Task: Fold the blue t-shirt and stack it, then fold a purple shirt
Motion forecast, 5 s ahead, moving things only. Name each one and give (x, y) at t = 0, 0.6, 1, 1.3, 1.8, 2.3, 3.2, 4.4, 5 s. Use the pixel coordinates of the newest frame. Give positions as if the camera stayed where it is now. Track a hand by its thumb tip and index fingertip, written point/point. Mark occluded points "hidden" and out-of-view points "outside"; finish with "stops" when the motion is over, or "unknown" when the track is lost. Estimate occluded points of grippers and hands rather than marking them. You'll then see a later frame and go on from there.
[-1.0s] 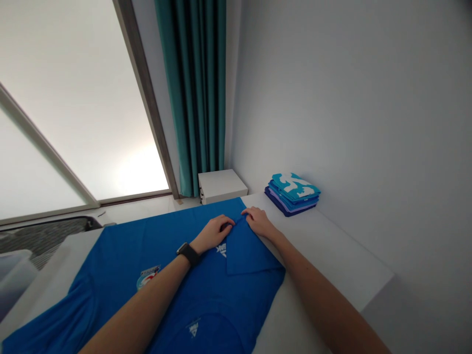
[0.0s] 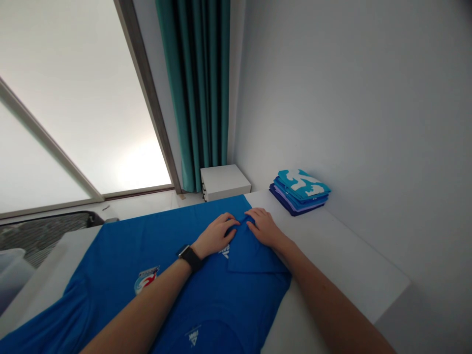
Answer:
left hand: (235, 230)/(242, 226) (231, 219)/(237, 215) (240, 204)/(245, 198) (246, 207)/(249, 200) (247, 209)/(246, 212) (247, 217)/(248, 216) (245, 214)/(247, 212) stops
right hand: (249, 222)/(244, 214) (258, 222)/(254, 221) (253, 219)/(251, 219) (255, 217)/(252, 215) (255, 218)/(254, 218) (259, 220)/(252, 214) (260, 214)/(255, 208) (292, 273)/(279, 269) (281, 241)/(270, 240)

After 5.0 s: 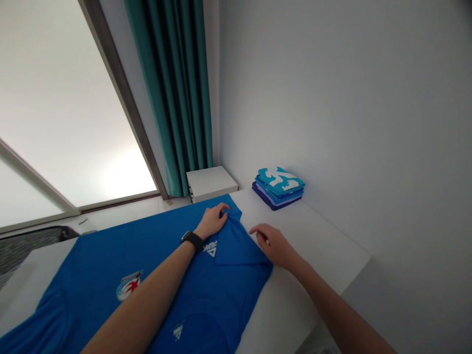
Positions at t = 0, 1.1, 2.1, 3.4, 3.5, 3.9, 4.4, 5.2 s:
left hand: (226, 213)/(230, 210) (226, 213)/(229, 210) (222, 213)/(226, 211) (208, 262)/(209, 264) (206, 261)/(206, 264) (202, 263)/(205, 265) (201, 265)/(204, 266) (200, 250)/(207, 245)
right hand: (260, 234)/(250, 235) (217, 268)/(220, 260) (236, 239)/(234, 222) (246, 229)/(239, 218) (247, 228)/(239, 218) (247, 229)/(239, 219) (244, 233)/(237, 222) (247, 232)/(242, 219)

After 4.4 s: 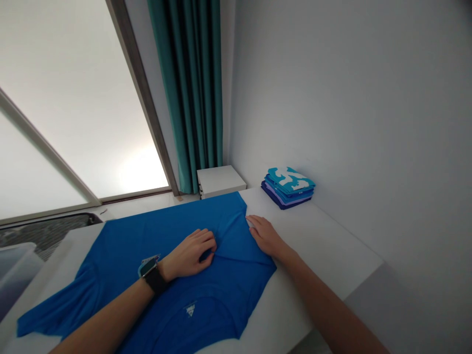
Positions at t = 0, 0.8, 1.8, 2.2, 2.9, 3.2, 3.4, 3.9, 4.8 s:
left hand: (211, 254)/(213, 255) (211, 240)/(217, 236) (210, 233)/(216, 230) (221, 208)/(220, 210) (225, 209)/(223, 211) (225, 209)/(226, 207) (236, 225)/(239, 213) (231, 233)/(231, 217) (180, 267)/(187, 244)
right hand: (251, 228)/(245, 217) (255, 227)/(251, 215) (240, 216)/(243, 205) (241, 224)/(245, 210) (239, 225)/(242, 212) (239, 226)/(243, 212) (242, 223)/(243, 209) (237, 226)/(239, 212) (240, 219)/(241, 208)

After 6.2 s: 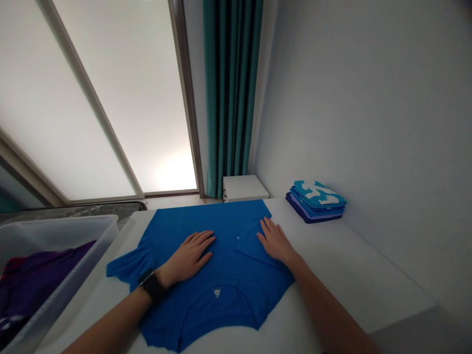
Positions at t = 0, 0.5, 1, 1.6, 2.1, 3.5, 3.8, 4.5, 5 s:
left hand: (212, 253)/(218, 238) (188, 262)/(195, 245) (182, 266)/(193, 253) (129, 260)/(148, 245) (135, 246)/(143, 239) (144, 242)/(156, 235) (158, 252)/(169, 239) (138, 236)/(147, 234) (133, 237)/(139, 237)
right hand: (258, 233)/(262, 221) (244, 241)/(247, 226) (207, 251)/(209, 234) (203, 261)/(204, 244) (204, 261)/(205, 244) (179, 271)/(168, 260) (175, 272)/(167, 261) (177, 259)/(168, 258) (172, 281)/(160, 277)

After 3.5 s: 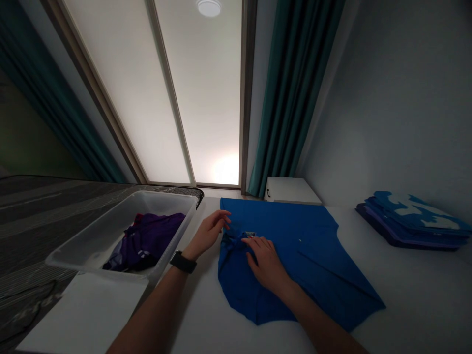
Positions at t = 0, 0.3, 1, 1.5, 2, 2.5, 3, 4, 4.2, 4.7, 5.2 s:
left hand: (225, 220)/(232, 216) (231, 231)/(237, 223) (218, 214)/(222, 214) (210, 214)/(213, 216) (213, 216)/(217, 217) (211, 215)/(216, 216) (205, 216)/(206, 214) (206, 248)/(200, 240) (208, 260)/(204, 232) (200, 262)/(206, 242) (228, 296)/(232, 264)
right hand: (249, 252)/(240, 240) (246, 252)/(239, 241) (251, 242)/(244, 239) (245, 259)/(235, 253) (242, 264)/(234, 256) (229, 237)/(220, 230) (220, 209)/(216, 202) (218, 218)/(214, 212) (219, 216)/(215, 211) (234, 257)/(230, 245) (240, 281)/(238, 249)

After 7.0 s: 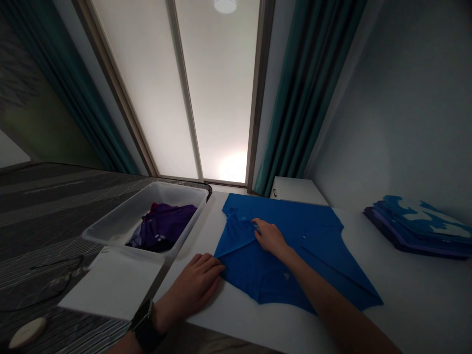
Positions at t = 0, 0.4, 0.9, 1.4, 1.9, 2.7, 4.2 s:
left hand: (216, 278)/(228, 273) (227, 235)/(233, 230) (222, 212)/(225, 209) (223, 211)/(225, 211) (222, 211)/(225, 211) (224, 210)/(225, 211) (236, 215)/(238, 210)
right hand: (256, 230)/(251, 222) (254, 231)/(251, 222) (256, 230)/(251, 222) (284, 215)/(278, 212) (241, 207)/(236, 204) (238, 206)/(238, 200) (256, 226)/(254, 218)

